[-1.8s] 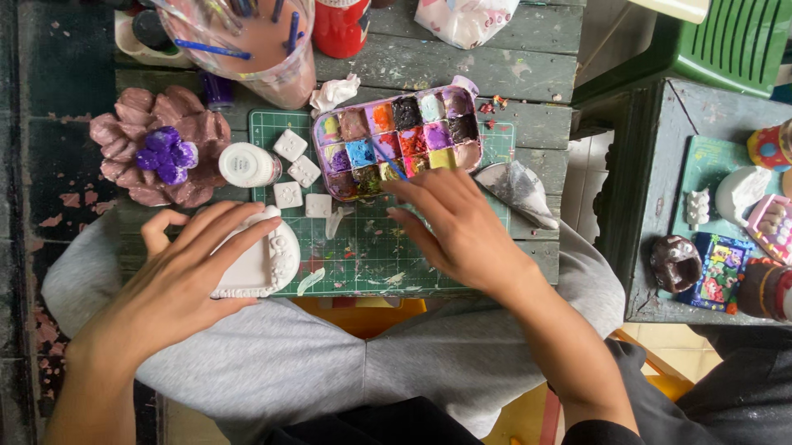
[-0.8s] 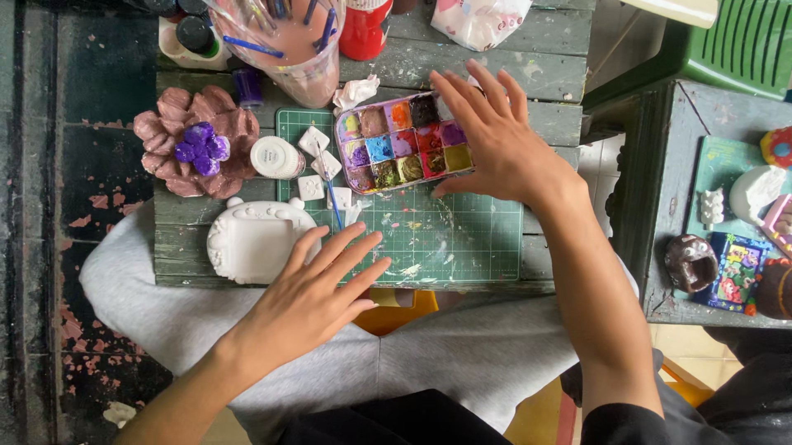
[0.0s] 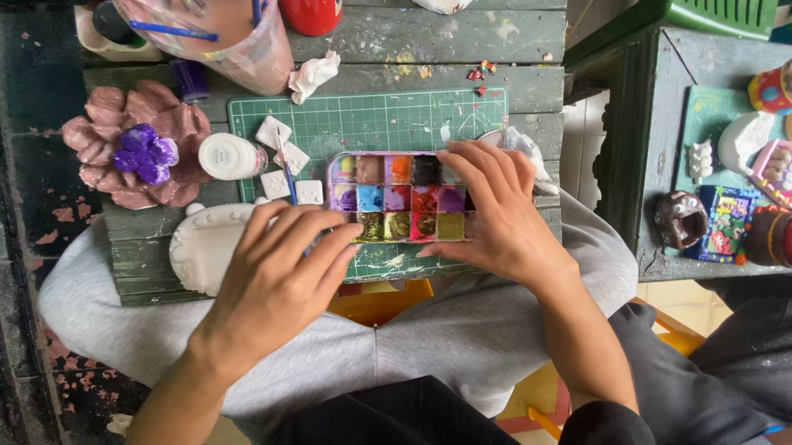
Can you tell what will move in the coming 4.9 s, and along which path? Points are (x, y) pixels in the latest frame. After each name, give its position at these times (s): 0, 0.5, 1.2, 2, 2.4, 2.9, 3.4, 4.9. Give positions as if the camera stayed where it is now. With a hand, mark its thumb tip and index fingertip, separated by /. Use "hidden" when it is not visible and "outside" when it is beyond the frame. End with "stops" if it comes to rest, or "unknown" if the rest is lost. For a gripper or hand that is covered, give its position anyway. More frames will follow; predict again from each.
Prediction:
left hand: (350, 259)/(349, 230) (435, 253)/(403, 156) (423, 252)/(393, 163) (424, 243)/(395, 161) (423, 241)/(394, 160) (432, 249)/(394, 160) (432, 252)/(396, 162) (416, 222)/(407, 218)
right hand: (428, 253)/(443, 154) (421, 226)/(417, 198) (415, 226)/(414, 195) (420, 228)/(417, 197) (419, 224)/(413, 198) (415, 218)/(418, 199) (418, 213)/(419, 199) (440, 201)/(429, 181)

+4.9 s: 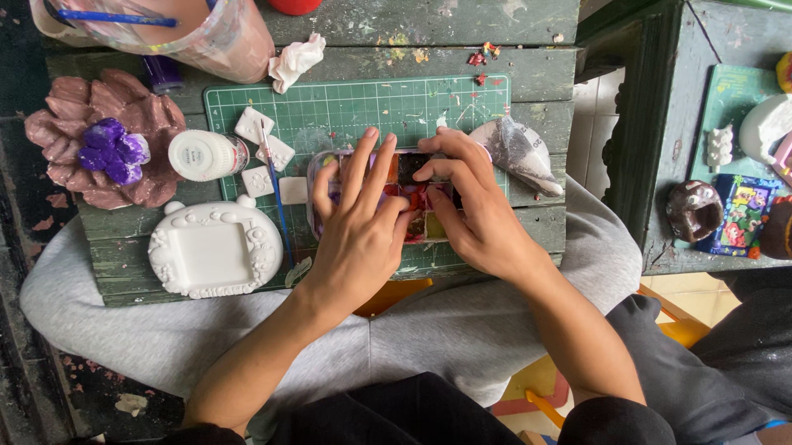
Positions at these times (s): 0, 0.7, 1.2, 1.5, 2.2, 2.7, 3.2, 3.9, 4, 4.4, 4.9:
left hand: (408, 216)/(399, 211) (410, 219)/(399, 214) (409, 216)/(403, 212) (402, 225)/(406, 217) (400, 228)/(407, 220) (395, 223)/(402, 224) (409, 234)/(410, 221) (427, 220)/(412, 218) (427, 220)/(413, 219) (422, 218)/(410, 212) (423, 210)/(410, 201)
right hand: (433, 194)/(421, 174) (434, 191)/(424, 180) (432, 205)/(420, 188) (434, 231)/(433, 211) (418, 224)/(419, 202) (421, 224)/(425, 205) (426, 215)/(431, 197) (430, 203)/(429, 188) (429, 202)/(428, 186) (433, 201)/(428, 187) (437, 216)/(433, 187)

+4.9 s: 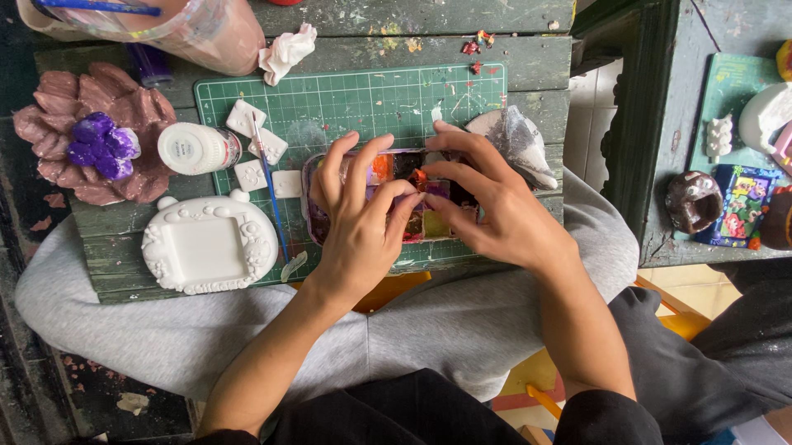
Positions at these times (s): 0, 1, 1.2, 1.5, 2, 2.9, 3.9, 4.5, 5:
red-orange dried paint piece: (418, 177) (417, 179) (416, 181) (418, 181) (418, 179) (415, 179) (407, 188) (398, 184) (398, 178)
left hand: (420, 199)/(406, 191) (406, 201)/(399, 188) (399, 207)/(392, 191) (401, 200)/(395, 183) (394, 192)/(386, 186) (394, 190)/(388, 175) (386, 175)/(378, 162) (378, 172)/(377, 170) (388, 169)/(382, 163)
right hand: (434, 205)/(429, 175) (432, 191)/(430, 174) (428, 193)/(429, 176) (429, 194)/(429, 177) (430, 193)/(430, 177) (430, 193)/(431, 174) (411, 218)/(420, 166) stops

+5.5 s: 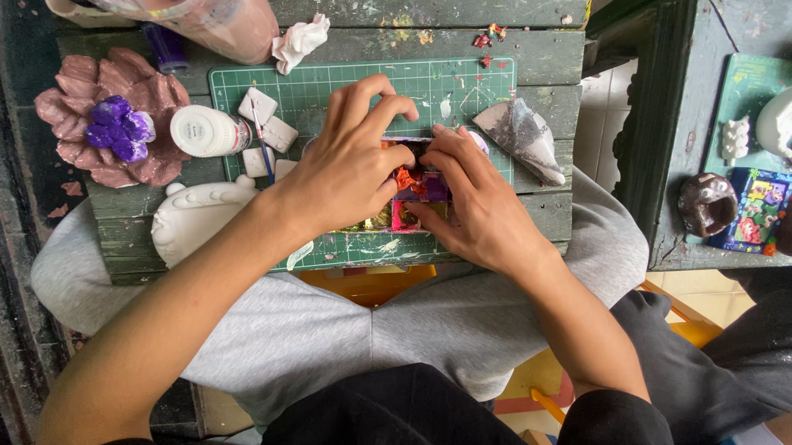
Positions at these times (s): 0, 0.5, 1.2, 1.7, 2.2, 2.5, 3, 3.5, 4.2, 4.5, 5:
purple multi-well paint palette: (392, 184) (392, 186) (391, 188) (396, 190) (398, 194) (400, 195) (399, 196) (395, 196) (398, 200) stops
red-orange dried paint piece: (407, 180) (407, 180) (407, 178) (410, 173) (414, 177) (419, 176) (429, 166) stops
left hand: (390, 181)/(406, 161) (394, 178)/(398, 173) (384, 182)/(388, 160) (393, 179)/(395, 164) (416, 231)/(386, 166) (408, 258)/(389, 166) (406, 258)/(395, 166) (422, 248)/(413, 205) (410, 197)/(411, 166) stops
right hand: (412, 211)/(423, 157) (411, 214)/(423, 160) (415, 206)/(420, 166) (430, 191)/(423, 164) (430, 193)/(424, 168) (428, 191)/(426, 168) (442, 174)/(434, 147) (434, 178)/(429, 143) (427, 167)/(430, 145) stops

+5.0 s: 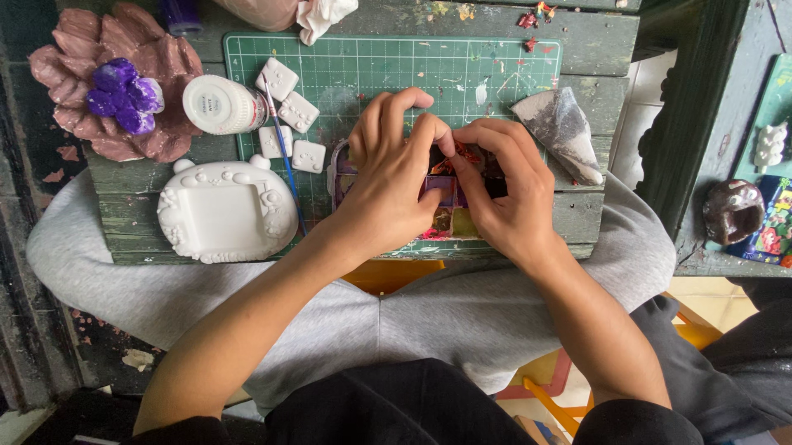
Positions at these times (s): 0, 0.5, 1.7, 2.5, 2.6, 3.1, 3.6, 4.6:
purple multi-well paint palette: (422, 190) (424, 192) (431, 196) (436, 203) (436, 202) (424, 194) stops
crumpled white tissue: (325, 14) (325, 14) (325, 14) (325, 14) (325, 14) (325, 14) (339, 5) (388, 230)
red-orange dried paint piece: (463, 153) (462, 159) (453, 167) (451, 182) stops
left hand: (430, 189)/(443, 146) (437, 223)/(412, 198) (434, 266)/(428, 153) (425, 262)/(423, 155) (425, 263)/(422, 156) (420, 276)/(421, 245) (366, 238)/(354, 219) (360, 235)/(371, 212)
right hand: (458, 156)/(463, 135) (455, 168)/(465, 144) (468, 188)/(477, 164) (744, 285)/(606, 292) (728, 286)/(594, 291) (520, 183)/(500, 167) (348, 33)/outside (413, 229)/(396, 220)

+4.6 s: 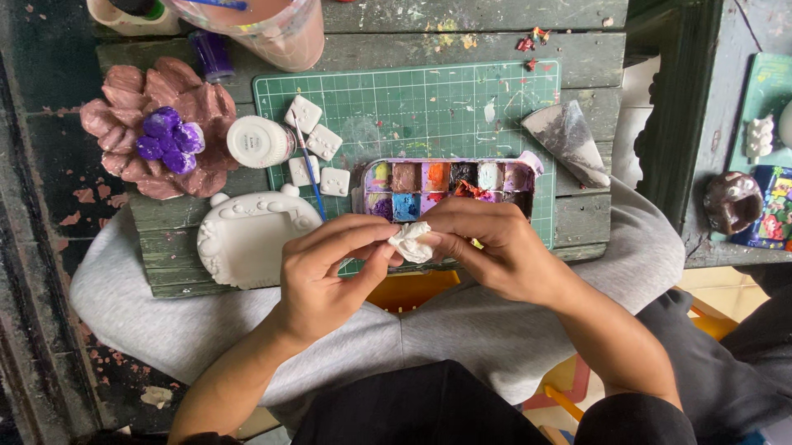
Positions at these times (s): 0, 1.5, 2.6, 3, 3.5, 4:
crumpled white tissue: (411, 242) (419, 263) (425, 295) (411, 265) (431, 244) (427, 238)
left hand: (385, 249)/(393, 227) (393, 273)/(406, 245) (414, 301)/(410, 286) (399, 278)/(384, 268) (429, 258)/(419, 246) (430, 252)/(412, 238)
right hand: (434, 240)/(417, 233) (430, 272)/(419, 244) (432, 301)/(429, 280) (481, 259)/(460, 223) (444, 209)/(443, 174) (477, 189)/(480, 164)

